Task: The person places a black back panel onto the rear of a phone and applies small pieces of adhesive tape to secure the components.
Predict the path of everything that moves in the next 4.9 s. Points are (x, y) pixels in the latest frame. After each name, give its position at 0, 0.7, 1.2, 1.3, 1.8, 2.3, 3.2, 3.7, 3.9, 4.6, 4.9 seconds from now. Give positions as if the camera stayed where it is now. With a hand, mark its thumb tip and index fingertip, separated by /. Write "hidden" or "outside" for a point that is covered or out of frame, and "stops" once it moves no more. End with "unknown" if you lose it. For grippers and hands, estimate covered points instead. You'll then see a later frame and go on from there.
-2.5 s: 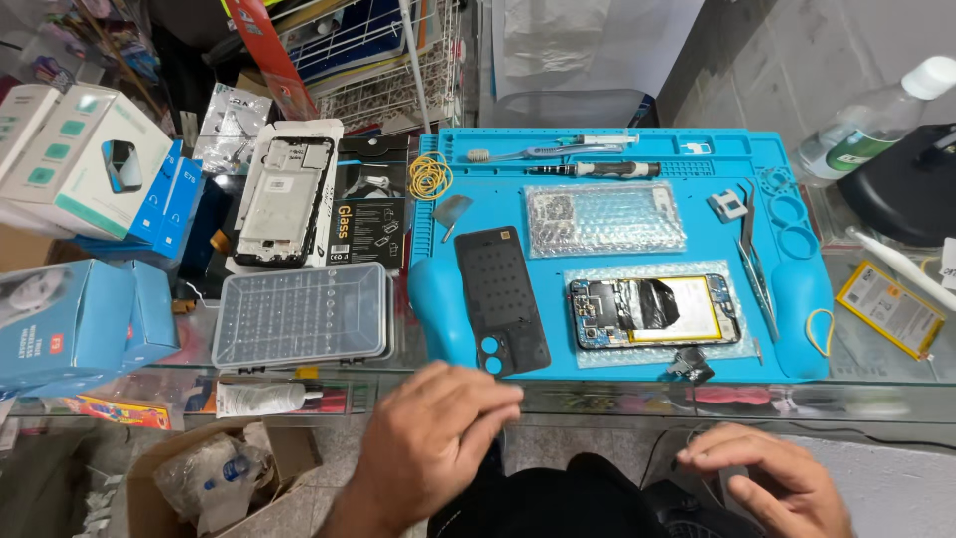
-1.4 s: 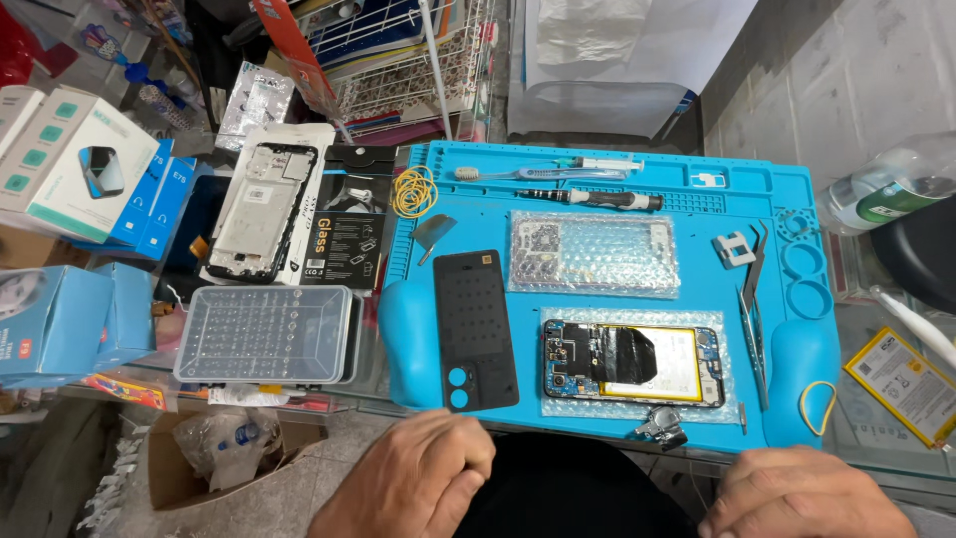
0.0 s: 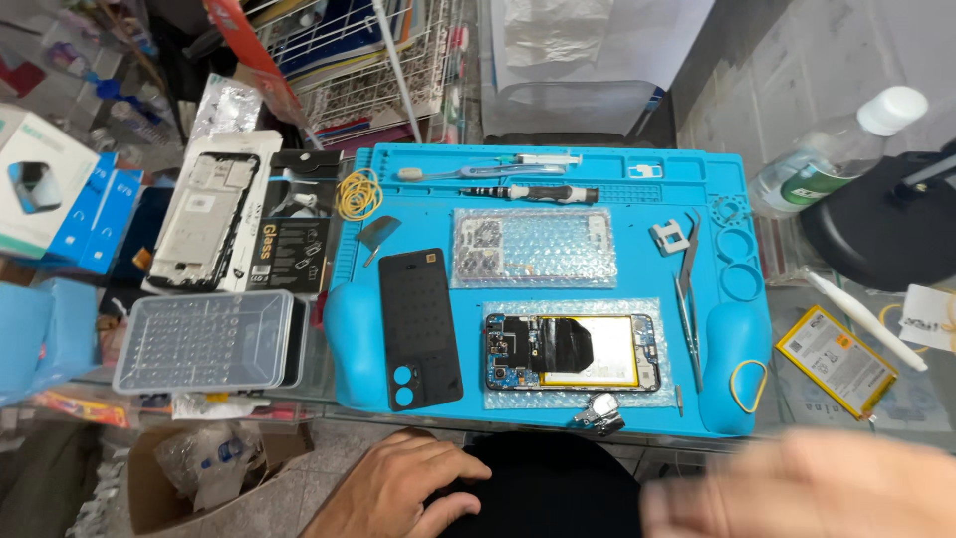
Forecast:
bubble-wrapped phone frame: (533, 248) (533, 248) (541, 259) (541, 258) (852, 269) outside hidden hidden (874, 390) stops
black and silver screwdriver: (532, 193) (532, 193) (532, 193) (532, 193) (532, 193) (532, 193) (532, 193) (532, 193) (532, 193) (532, 193) (509, 195)
left hand: (479, 501)/(487, 473) (474, 492)/(487, 468) (477, 491)/(489, 467) (479, 493)/(491, 470) (475, 488)/(492, 469) (482, 452)/(459, 452) (486, 489)/(502, 464) (485, 501)/(493, 501) (458, 475)/(471, 464) (391, 363)/(405, 353) (378, 368)/(396, 360)
right hand: (755, 386)/(758, 317) (591, 305)/(602, 235) (589, 290)/(599, 235) (596, 250)/(601, 250) (950, 297)/(906, 286) outside unknown

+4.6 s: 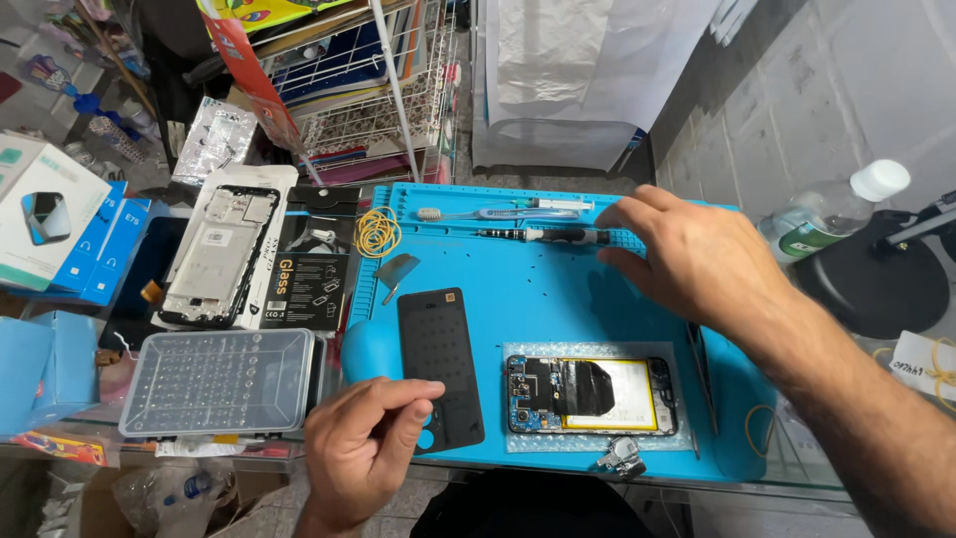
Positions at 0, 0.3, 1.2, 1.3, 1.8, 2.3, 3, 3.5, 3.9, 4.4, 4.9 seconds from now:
black and silver screwdriver: (547, 235) (526, 231) (722, 279) (724, 279) (719, 277) stops
left hand: (424, 403)/(435, 392) (414, 409)/(428, 400) (499, 241)/(509, 260) (525, 223)/(519, 237) (522, 274)/(521, 276) (499, 242)/(493, 251) (533, 259)/(525, 250) (544, 251)/(529, 233) (536, 236)/(520, 235) (503, 246)/(494, 230) (517, 236)/(505, 234)
right hand: (604, 255)/(607, 230) (579, 245)/(587, 225) (727, 322)/(729, 303) stops

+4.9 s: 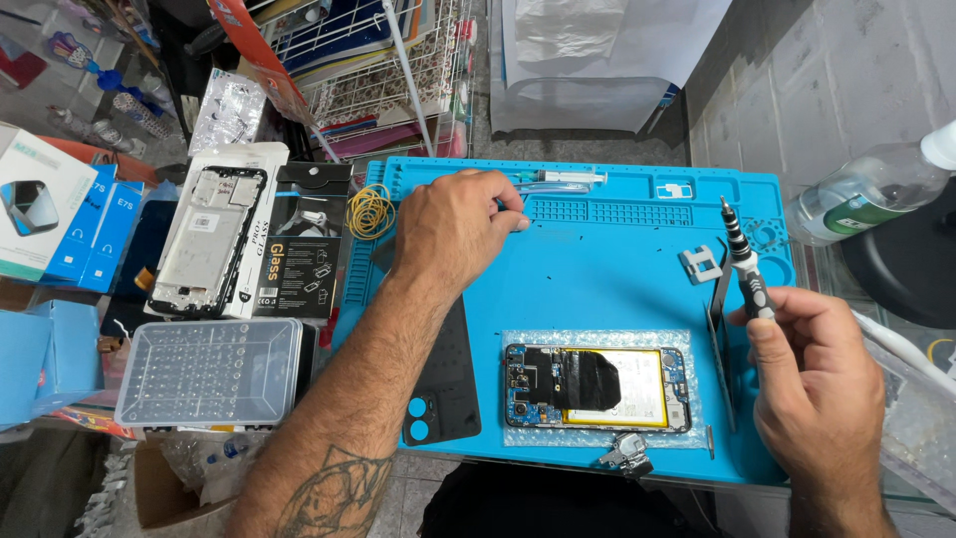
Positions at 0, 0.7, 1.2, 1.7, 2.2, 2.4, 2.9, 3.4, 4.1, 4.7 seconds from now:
left hand: (527, 219)/(514, 216) (566, 249)/(576, 234) (552, 278)/(552, 269) (549, 242)/(543, 255) (564, 248)/(562, 252) (576, 260)/(565, 250) (562, 208)/(551, 210) (549, 248)/(548, 244) (471, 324)/(488, 339) (479, 278)/(483, 293)

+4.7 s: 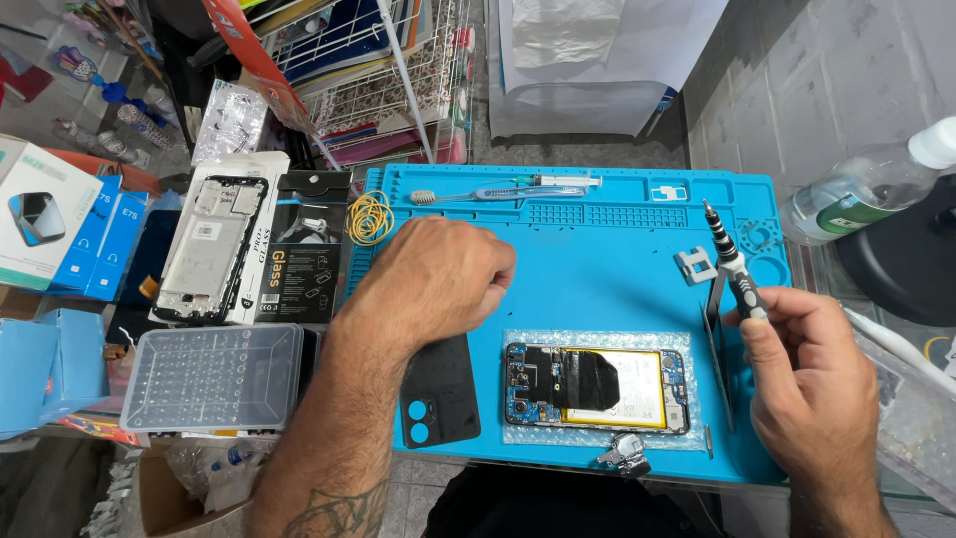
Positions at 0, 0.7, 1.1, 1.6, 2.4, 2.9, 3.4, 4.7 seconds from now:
left hand: (477, 281)/(482, 296) (483, 307)/(502, 321) (493, 308)/(506, 319) (495, 281)/(493, 289) (491, 287)/(481, 297) (487, 226)/(483, 233) (509, 225)/(491, 222) (653, 256)/(655, 230)
right hand: (752, 319)/(755, 296) (754, 320)/(758, 298) (755, 319)/(757, 298) (757, 321)/(760, 297) (756, 320)/(758, 299) (755, 321)/(758, 300) (757, 321)/(760, 300) (772, 319)/(773, 299)

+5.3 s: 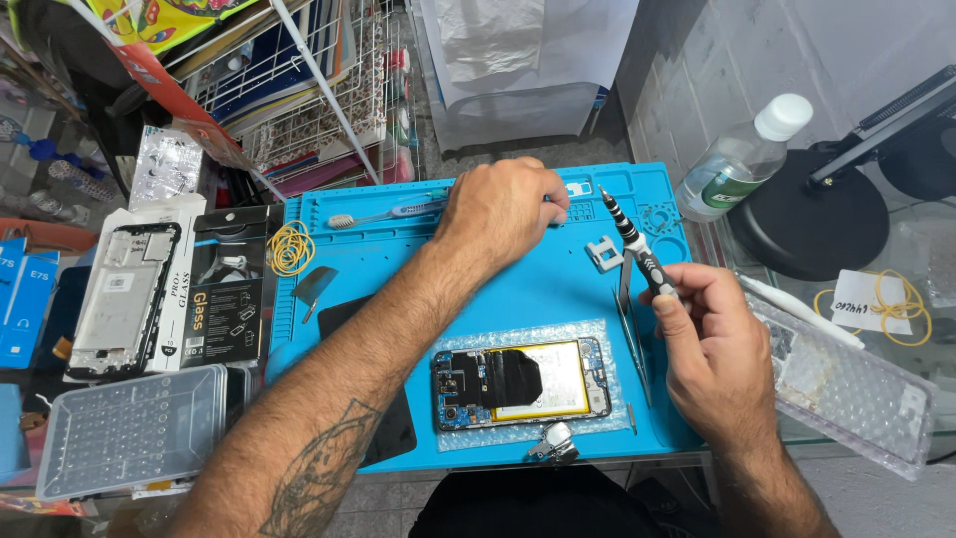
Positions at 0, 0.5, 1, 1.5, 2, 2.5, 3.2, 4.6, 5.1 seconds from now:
black and silver screwdriver: (642, 254) (641, 255) (644, 253) (668, 248) (665, 250) (631, 263) (526, 260) (520, 234) (520, 234)
small grey plastic clamp: (603, 254) (603, 254) (603, 254) (605, 255) (606, 231) hidden hidden (606, 233) (606, 233)
crumpled shiny black film: (554, 442) (554, 442) (554, 442) (554, 442) (554, 442) (554, 442) (554, 442) (571, 461) (567, 497)
left hand: (566, 213)/(562, 212) (585, 237)/(573, 226) (593, 221)/(581, 217) (585, 245)/(614, 244) (575, 220)/(614, 212) (459, 327)/(455, 329) (367, 402)/(364, 395) (548, 478)/(557, 470) (530, 494)/(544, 481)
right hand: (662, 296)/(663, 275) (664, 297)/(662, 276) (667, 296)/(667, 275) (681, 293)/(684, 272) (680, 293)/(683, 274) (665, 311)/(669, 286) (560, 269)/(555, 253) (663, 387)/(656, 380) (570, 490)/(562, 470)

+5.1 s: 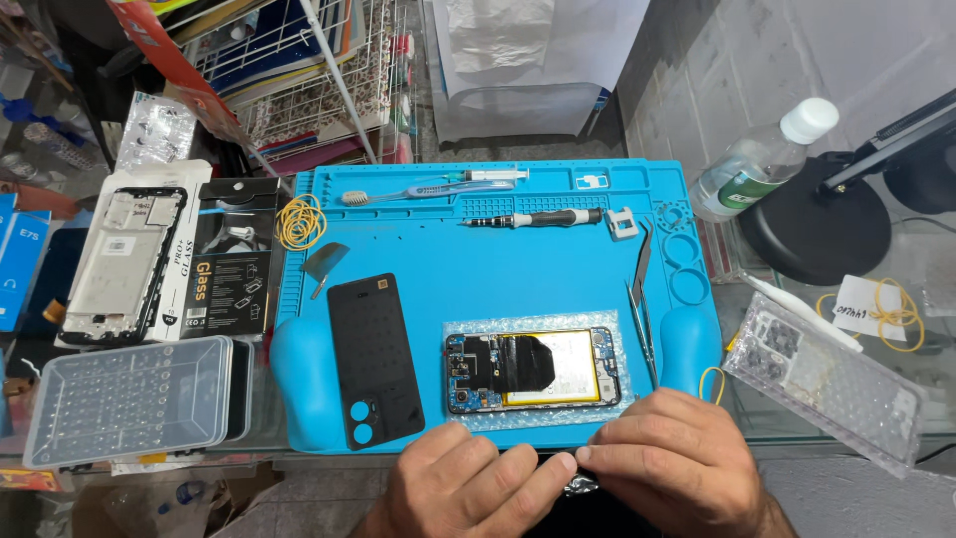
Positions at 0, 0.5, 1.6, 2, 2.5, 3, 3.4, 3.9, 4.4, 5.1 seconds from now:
crumpled shiny black film: (580, 478) (694, 274) (626, 187) stops
opened phone with exposed battery: (532, 371) (532, 371) (532, 371) (532, 371) (532, 368) (529, 367) (527, 303) (526, 293) stops
flat bubble wrap sheet: (536, 374) (536, 374) (536, 374) (536, 374) (535, 371) (530, 372) (527, 312) (524, 299) stops
black phone back panel: (375, 360) (375, 360) (375, 360) (375, 360) (375, 360) (375, 360) (379, 356) (394, 356) (401, 349) (404, 348)
left hand: (552, 471)/(566, 458) (451, 452)/(450, 425) (396, 441)/(396, 427) (359, 395)/(353, 384) (437, 374)/(366, 310) (476, 433)/(463, 305) (446, 388)/(358, 304) (434, 402)/(371, 315) (439, 372)/(370, 298) (438, 371)/(376, 310)
right hand: (590, 469)/(581, 449) (709, 272)/(714, 271) (642, 195)/(674, 208) (590, 394)/(577, 305) (576, 426)/(572, 316) (563, 434)/(551, 320) (553, 360)/(550, 272) (573, 328)/(573, 259) (599, 306)/(583, 258) (596, 310)/(582, 261)

